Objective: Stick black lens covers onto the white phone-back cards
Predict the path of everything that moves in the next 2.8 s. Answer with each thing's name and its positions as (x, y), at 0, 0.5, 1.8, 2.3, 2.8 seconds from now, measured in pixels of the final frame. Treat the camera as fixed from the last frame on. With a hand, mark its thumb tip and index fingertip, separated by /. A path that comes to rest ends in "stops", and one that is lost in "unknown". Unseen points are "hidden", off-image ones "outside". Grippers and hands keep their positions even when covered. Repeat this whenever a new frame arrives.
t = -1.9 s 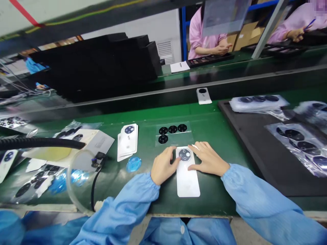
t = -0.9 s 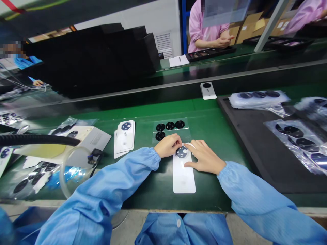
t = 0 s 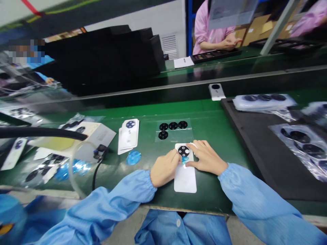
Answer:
white phone-back card: (185, 169) (185, 169) (186, 166) (180, 168) (173, 170)
blue protective film: (184, 160) (132, 156) (134, 158) hidden hidden
white wiping cloth: (192, 145) (196, 149) (203, 146) (211, 137) (222, 134)
left hand: (179, 160)/(180, 164) (132, 155)/(129, 153) (188, 167)/(181, 153) unknown
right hand: (187, 164)/(186, 146) (187, 162)/(187, 145) (194, 146)/(195, 144) (207, 138)/(200, 134) (219, 125)/(211, 125)

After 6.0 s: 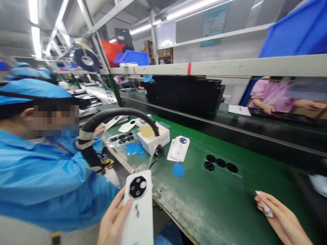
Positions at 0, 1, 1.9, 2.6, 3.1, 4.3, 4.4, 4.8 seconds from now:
white phone-back card: (138, 214) (286, 193) (287, 197) (285, 200) (288, 199) (278, 190) (279, 192) (282, 194)
white wiping cloth: (266, 206) outside outside outside outside (300, 192) outside outside
left hand: (138, 197)/(131, 186) (286, 170)/(268, 150) (296, 173)/(270, 151) (295, 173)/(265, 150) (293, 175)/(269, 151) (282, 170)/(259, 148) (282, 168)/(259, 147) (285, 168)/(264, 145)
right hand: (260, 197)/(256, 192) (323, 183)/outside outside outside outside (311, 196)/(291, 184) (313, 196)/(303, 187) (323, 194)/outside

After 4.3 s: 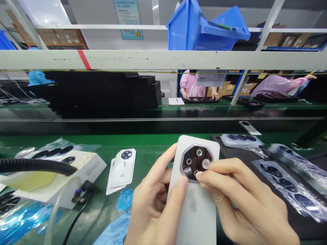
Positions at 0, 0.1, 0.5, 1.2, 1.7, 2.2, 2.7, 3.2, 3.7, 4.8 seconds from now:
white phone-back card: (195, 198) (195, 198) (197, 200) (192, 194) (197, 200) (196, 199) (195, 198) (194, 202) (197, 206) (199, 207)
white wiping cloth: (209, 184) (234, 190) (247, 190) (250, 188) (252, 187) (248, 187) (227, 195) (245, 191) (264, 197) (198, 172)
left hand: (192, 172)/(178, 147) (192, 170)/(178, 145) (193, 169)/(181, 141) (186, 170)/(174, 147) (194, 170)/(179, 143) (193, 170)/(178, 145) (192, 174)/(176, 148) (191, 173)/(176, 147) (193, 172)/(182, 146) (200, 186)/(184, 153)
right hand: (216, 180)/(203, 181) (217, 182)/(208, 183) (221, 179)/(220, 177) (210, 174)/(191, 172) (225, 175)/(227, 178) (222, 179)/(222, 177) (215, 176)/(199, 176) (221, 181)/(216, 186) (229, 181)/(231, 188) (213, 177)/(195, 175)

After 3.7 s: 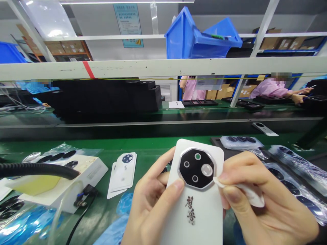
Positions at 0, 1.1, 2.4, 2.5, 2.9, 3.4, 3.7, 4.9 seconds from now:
white phone-back card: (194, 207) (194, 207) (202, 218) (202, 218) (202, 217) (190, 199) (183, 203) (181, 203)
white wiping cloth: (247, 193) (192, 172) (264, 198) (264, 198) (263, 197) (215, 138) (194, 156) (187, 164)
left hand: (187, 172)/(179, 149) (193, 185)/(180, 155) (194, 184)/(182, 153) (194, 184)/(183, 153) (195, 185)/(183, 154) (185, 183)/(180, 165) (180, 197)/(173, 174) (163, 169)/(159, 166)
right hand: (219, 180)/(219, 185) (207, 177)/(190, 175) (238, 186)/(238, 186) (238, 186)/(238, 186) (236, 187)/(237, 187) (209, 135)/(211, 135) (188, 156)/(189, 153) (180, 166)/(180, 161)

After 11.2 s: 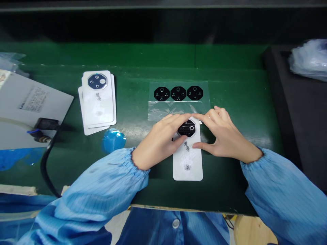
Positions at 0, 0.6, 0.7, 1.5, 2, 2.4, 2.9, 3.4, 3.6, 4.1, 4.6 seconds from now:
white phone-back card: (187, 149) (187, 149) (187, 149) (187, 149) (194, 154) (196, 166) (190, 170) (187, 165) (186, 166) (188, 162) (191, 175)
black lens cover: (186, 128) (186, 128) (186, 128) (187, 130) (188, 135) (195, 143) (188, 142) (185, 139) (184, 140) (188, 145) (193, 153)
white wiping cloth: hidden (201, 133) (200, 133) (216, 131) (217, 136) (237, 150) (230, 165) (223, 160) (223, 162) (225, 163) (229, 164)
left hand: (185, 134)/(195, 116) (184, 139)/(192, 117) (183, 141)/(190, 116) (186, 143)/(193, 114) (190, 155)/(193, 115) (191, 153)/(188, 121) (175, 136)/(179, 118) (186, 147)/(176, 114) (178, 140)/(176, 115) (156, 135)/(170, 114) (179, 148)/(180, 127)
right hand: (192, 147)/(192, 117) (191, 148)/(184, 133) (190, 149)/(183, 133) (199, 133)/(200, 118) (201, 134)/(202, 140) (216, 144)/(221, 158) (206, 158)/(209, 168) (203, 154)/(207, 165) (202, 155)/(207, 166) (204, 155)/(211, 169) (203, 157)/(210, 166)

